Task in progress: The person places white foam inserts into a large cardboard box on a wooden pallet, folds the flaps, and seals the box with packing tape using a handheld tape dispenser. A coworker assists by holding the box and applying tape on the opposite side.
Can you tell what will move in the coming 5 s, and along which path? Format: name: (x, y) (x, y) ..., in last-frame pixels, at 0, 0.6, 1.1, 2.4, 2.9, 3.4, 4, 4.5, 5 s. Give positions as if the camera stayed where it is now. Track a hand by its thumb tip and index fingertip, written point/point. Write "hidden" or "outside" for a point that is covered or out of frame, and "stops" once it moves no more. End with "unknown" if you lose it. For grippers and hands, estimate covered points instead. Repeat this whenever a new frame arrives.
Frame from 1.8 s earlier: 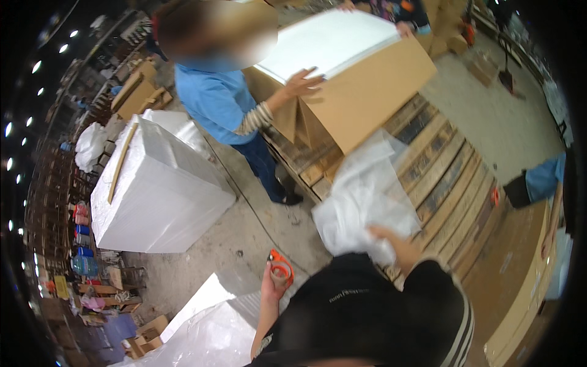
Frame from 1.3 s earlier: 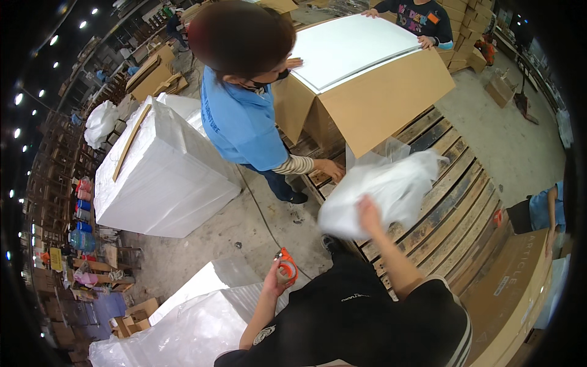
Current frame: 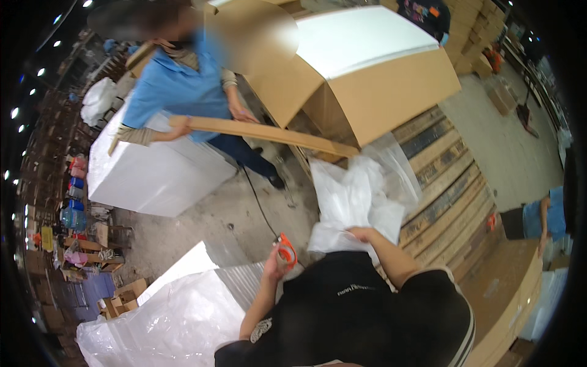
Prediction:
orange tape dispenser: (285, 251) (281, 257) (286, 247) (286, 242) (290, 237) (292, 223) (292, 216) (271, 210) (255, 213)
crumpled white foam wrap sheet: (360, 197) (357, 193) (347, 211) (380, 202) (390, 219) (457, 116) (477, 42) (508, 47) (501, 26)
left hand: (277, 244)/(283, 243) (276, 246)/(279, 249) (285, 239)/(285, 243) (289, 232)/(288, 236) (297, 229)/(294, 232) (302, 216)/(298, 221) (301, 207)/(298, 213) (279, 200)/(272, 203) (264, 204)/(252, 208)
right hand: (344, 238)/(342, 237) (379, 175)/(379, 171) (324, 236)/(328, 227) (383, 193)/(384, 189) (394, 226)/(393, 223) (479, 120)/(481, 106) (507, 84)/(521, 84) unknown

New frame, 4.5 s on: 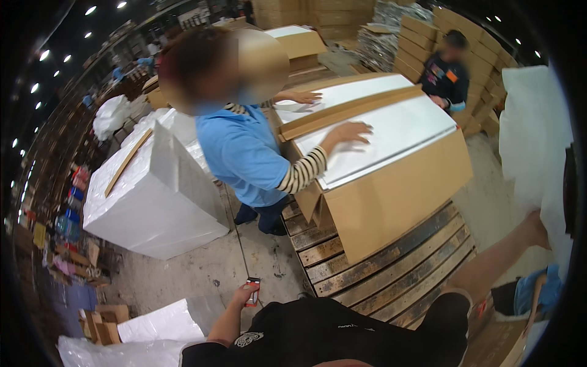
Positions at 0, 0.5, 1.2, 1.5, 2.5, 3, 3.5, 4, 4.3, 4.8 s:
orange tape dispenser: (251, 293) (236, 292) (234, 264) (235, 266) (365, 225) (389, 270) (374, 209) (355, 204) (352, 197) (354, 204)
crumpled white foam wrap sheet: (537, 147) (524, 111) (301, 54) (242, 80) stops
left hand: (259, 287)/(254, 285) (245, 286)/(233, 285) (242, 261)/(231, 259) (243, 263)/(235, 262) (360, 241)/(364, 218) (294, 212)/(284, 205) (300, 205)/(300, 203) (307, 200)/(304, 199) (307, 206)/(306, 200) (309, 126)/(310, 131)

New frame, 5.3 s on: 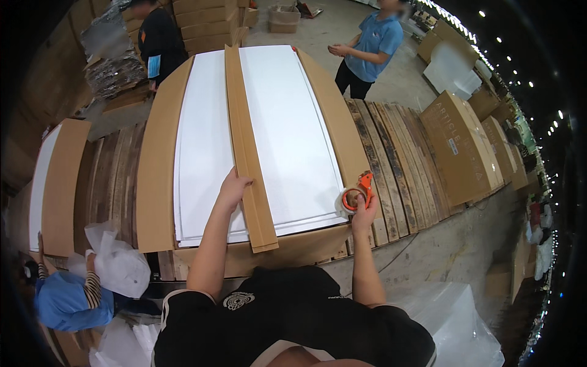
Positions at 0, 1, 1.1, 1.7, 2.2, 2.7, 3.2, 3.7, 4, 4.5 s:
orange tape dispenser: (358, 195) (357, 199) (358, 201) (368, 204) (339, 197) (319, 177) stops
long cardboard edge protector: (244, 147) (220, 131) (229, 135) (253, 149) (275, 144) (288, 163) (285, 177) (292, 164) (309, 174) (320, 136)
left hand: (249, 172)/(249, 168) (234, 162)/(220, 150) (233, 162)/(219, 146) (260, 158)/(249, 146) (288, 165)/(267, 145) (306, 184)/(285, 168) (274, 174)/(257, 167) (267, 126)/(249, 101) (252, 93)/(244, 66) (284, 42)/(281, 27)
right hand: (359, 195)/(363, 190) (345, 199)/(353, 192) (346, 199)/(354, 192) (358, 205)/(358, 194) (331, 191)/(330, 193) (329, 214)/(323, 205) (363, 280)/(361, 246) (366, 302)/(357, 281) (379, 312)/(371, 293) (359, 254)/(359, 227)

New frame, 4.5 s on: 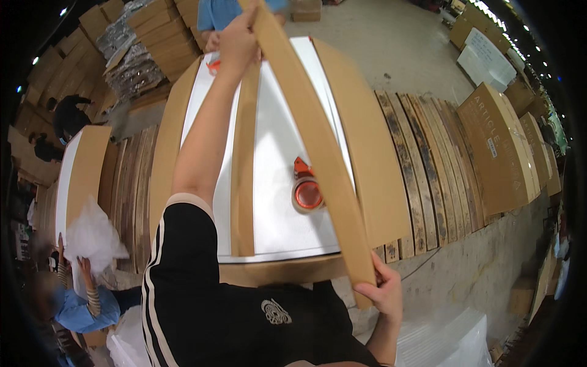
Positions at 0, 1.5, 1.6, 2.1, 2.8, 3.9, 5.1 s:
long cardboard edge protector: (314, 138) (366, 181) (370, 178) (375, 133) (286, 188) (378, 138) (348, 121)
left hand: (273, 20)/(269, 4) (316, 196)/(311, 176) (317, 199)/(312, 179) (366, 272)/(366, 245) (250, 147)/(258, 132) (340, 130)/(331, 111) (384, 193)/(386, 174)
right hand: (352, 289)/(363, 253) (354, 279)/(365, 246) (357, 279)/(370, 246) (394, 277)/(391, 239) (374, 307)/(369, 274) (386, 237)/(402, 208) (242, 312)/(212, 298)

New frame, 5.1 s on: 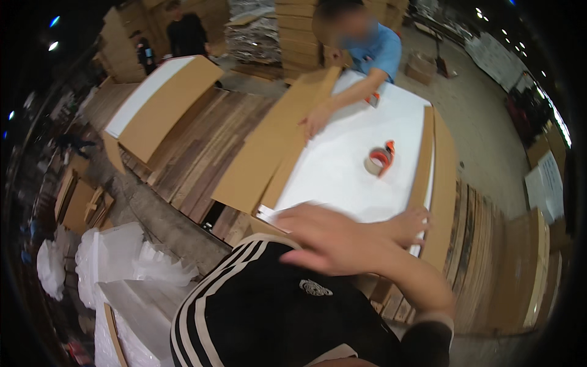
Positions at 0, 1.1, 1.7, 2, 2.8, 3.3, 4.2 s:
long cardboard edge protector: (423, 174) (425, 190) (420, 203) (422, 204) (425, 203) (436, 208) (427, 208)
left hand: (422, 243)/(430, 229) (423, 238)/(424, 235) (419, 226)/(420, 203) (430, 185)/(422, 163) (437, 142)/(427, 138) (438, 139)/(433, 137) (433, 124)/(429, 127)
right hand: (297, 250)/(283, 225) (341, 261)/(340, 242) (374, 289)/(401, 281) (381, 292)/(407, 282) (417, 286)/(426, 275) (443, 289)/(443, 278) (468, 276)/(472, 260)

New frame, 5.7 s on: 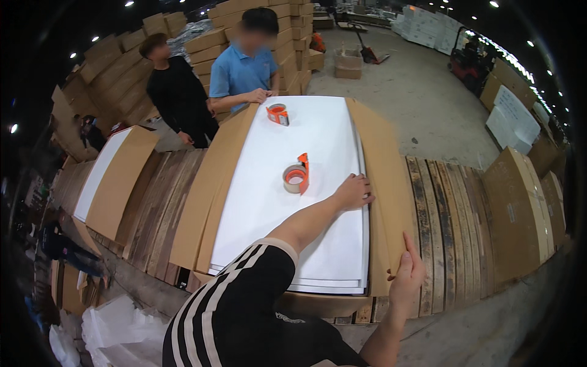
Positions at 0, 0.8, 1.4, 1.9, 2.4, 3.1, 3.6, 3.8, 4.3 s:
long cardboard edge protector: (381, 188) (389, 196) (368, 192) (364, 195) (366, 196) (360, 202) (366, 201) (364, 187) (361, 191)
left hand: (371, 199)/(367, 195) (350, 225)/(349, 203) (348, 223)/(347, 203) (351, 222)/(350, 204) (373, 248)/(372, 242) (373, 239)/(367, 236) (370, 226)/(373, 204) (366, 218)/(365, 195) (352, 214)/(359, 196)
right hand: (405, 253)/(402, 237) (403, 256)/(403, 240) (368, 273)/(374, 259) (361, 270)/(372, 256) (369, 268)/(376, 257) (400, 284)/(394, 270) (371, 265)/(391, 251) (349, 254)/(373, 236) (356, 256)/(372, 235)

